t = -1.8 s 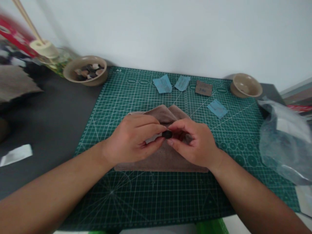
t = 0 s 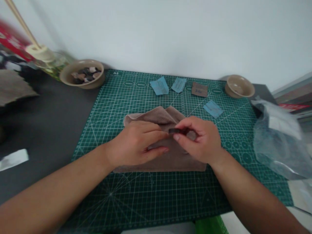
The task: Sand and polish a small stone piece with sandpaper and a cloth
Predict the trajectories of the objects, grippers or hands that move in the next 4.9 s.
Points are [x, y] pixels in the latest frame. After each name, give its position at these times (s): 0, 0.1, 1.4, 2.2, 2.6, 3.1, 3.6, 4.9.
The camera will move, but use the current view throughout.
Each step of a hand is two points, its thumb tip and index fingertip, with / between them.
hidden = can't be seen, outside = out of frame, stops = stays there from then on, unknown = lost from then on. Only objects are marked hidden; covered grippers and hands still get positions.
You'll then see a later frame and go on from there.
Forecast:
small black stone: [174, 131] [207, 103] hidden [234, 87] stops
small gray-brown stone: hidden hidden hidden [215, 133] [169, 120] [174, 114] [173, 120] [168, 119]
right hand: [177, 134]/[178, 131] [205, 108]/[210, 103] [235, 85]/[244, 84] [222, 134]/[222, 126] [169, 119]/[170, 116] [175, 111]/[176, 113] [172, 110]/[175, 116] [168, 121]/[171, 118]

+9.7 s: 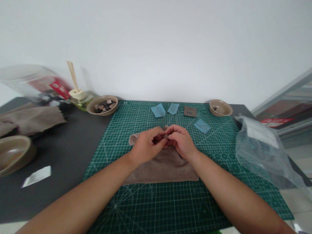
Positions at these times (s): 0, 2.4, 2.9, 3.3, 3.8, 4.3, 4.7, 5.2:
right hand: [168, 137]/[167, 135] [166, 140]/[164, 138] [166, 140]/[165, 137] [165, 140]/[164, 138] [166, 136]/[167, 132] [166, 140]/[167, 131] [163, 140]/[165, 133] [159, 142]/[163, 134]

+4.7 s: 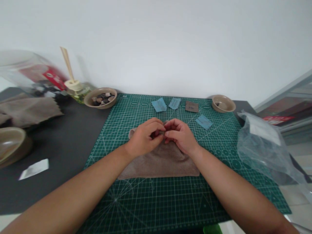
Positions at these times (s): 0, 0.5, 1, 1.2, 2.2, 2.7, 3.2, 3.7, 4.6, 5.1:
blue sandpaper piece: [204, 122] [204, 122] [204, 122] [204, 122] [204, 122] [204, 122] [204, 122] [203, 122] [203, 121] [195, 115]
left hand: [164, 134]/[166, 133] [164, 135]/[168, 134] [164, 136]/[168, 134] [164, 136]/[168, 134] [165, 136]/[168, 135] [166, 140]/[171, 138] [167, 141]/[171, 141] [163, 135]/[164, 135] stops
right hand: [164, 135]/[166, 128] [160, 137]/[164, 129] [161, 136]/[164, 129] [161, 136]/[164, 130] [161, 135]/[164, 130] [187, 117]/[189, 115] [210, 117]/[212, 115] [205, 121]/[210, 115] [205, 125]/[205, 113] [195, 121]/[195, 119]

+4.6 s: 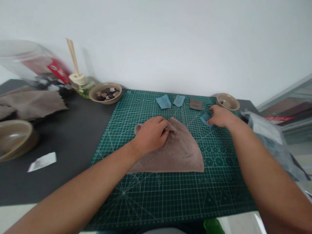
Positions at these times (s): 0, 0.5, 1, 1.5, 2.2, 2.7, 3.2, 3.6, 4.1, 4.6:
small gray-brown stone: hidden hidden hidden hidden [174, 132] [174, 135] [175, 138] [175, 142] [176, 148] [178, 154]
blue sandpaper piece: [207, 118] [200, 112] [135, 104] [139, 104] stops
brown sandpaper piece: [196, 105] [196, 105] [196, 105] [196, 105] [190, 118] [184, 131] [184, 134] [186, 138] [183, 143] [189, 148]
left hand: [167, 131]/[166, 133] [167, 131]/[167, 133] [168, 132]/[170, 127] [167, 132]/[168, 133] [172, 134]/[176, 133] [173, 136]/[177, 135] [174, 140]/[177, 139] [175, 142]/[175, 144] [174, 143]/[172, 149] [175, 153]/[172, 158]
right hand: [208, 123]/[209, 111] [199, 119]/[199, 116] [138, 102]/[134, 102] [183, 95]/[185, 90] unknown

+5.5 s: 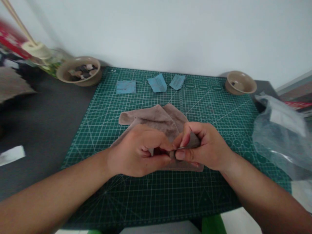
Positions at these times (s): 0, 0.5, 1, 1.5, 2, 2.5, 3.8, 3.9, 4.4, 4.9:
small gray-brown stone: [172, 155] [173, 158] [173, 159] [172, 159] [173, 164] [172, 165] [172, 164] hidden hidden hidden
brown sandpaper piece: [191, 142] [193, 144] [193, 146] [192, 146] [192, 149] [191, 149] [191, 148] [184, 144] [183, 151] [179, 149]
left hand: [173, 156]/[169, 156] [173, 160]/[169, 158] [174, 162]/[169, 160] [174, 159]/[168, 159] [173, 162]/[167, 164] [172, 161]/[167, 165] [173, 161]/[165, 163] [169, 153]/[161, 160] stops
right hand: [171, 155]/[184, 149] [172, 159]/[186, 151] [172, 163]/[187, 153] [169, 160]/[185, 152] [171, 166]/[184, 155] [171, 167]/[182, 155] [169, 163]/[179, 153] [168, 156]/[179, 150] [169, 159]/[179, 154] [169, 156]/[179, 153]

